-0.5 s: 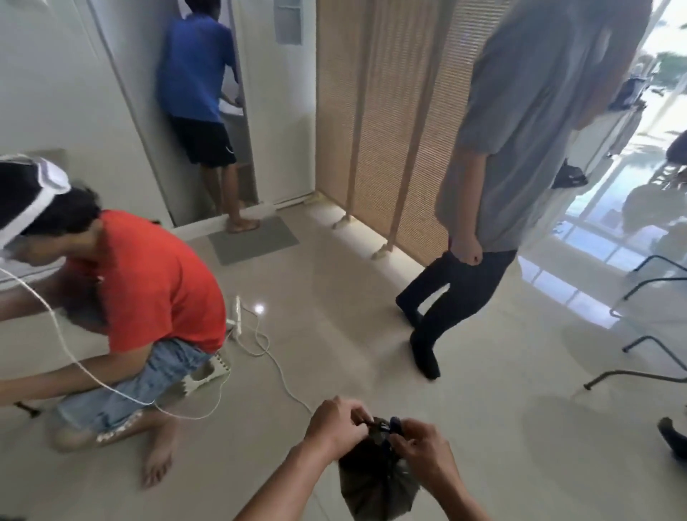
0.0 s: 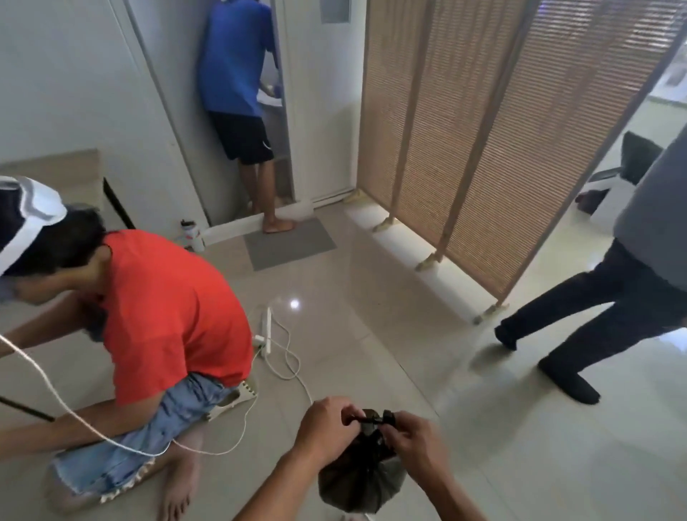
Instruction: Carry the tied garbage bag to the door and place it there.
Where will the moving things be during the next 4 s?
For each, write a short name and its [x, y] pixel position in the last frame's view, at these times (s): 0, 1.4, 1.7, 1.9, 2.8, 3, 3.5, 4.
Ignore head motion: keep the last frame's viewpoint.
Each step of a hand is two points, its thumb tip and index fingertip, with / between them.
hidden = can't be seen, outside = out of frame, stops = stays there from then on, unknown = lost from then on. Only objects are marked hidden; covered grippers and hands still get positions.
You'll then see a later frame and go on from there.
small tied black garbage bag: [363, 471] [388, 198] [387, 181] [386, 172] [364, 157] [364, 162] [359, 181] [358, 186]
left hand: [357, 425]/[365, 421] [380, 197]/[383, 192] [381, 179]/[384, 174] [380, 170]/[382, 165] [358, 162]/[360, 161] [359, 169]/[360, 167] [353, 185]/[355, 185] [355, 188]/[352, 191]
right hand: [381, 431]/[383, 439] [391, 201]/[396, 202] [390, 182]/[395, 181] [388, 171]/[392, 172] [368, 162]/[370, 164] [366, 168]/[368, 168] [361, 184]/[362, 187] [364, 189]/[363, 193]

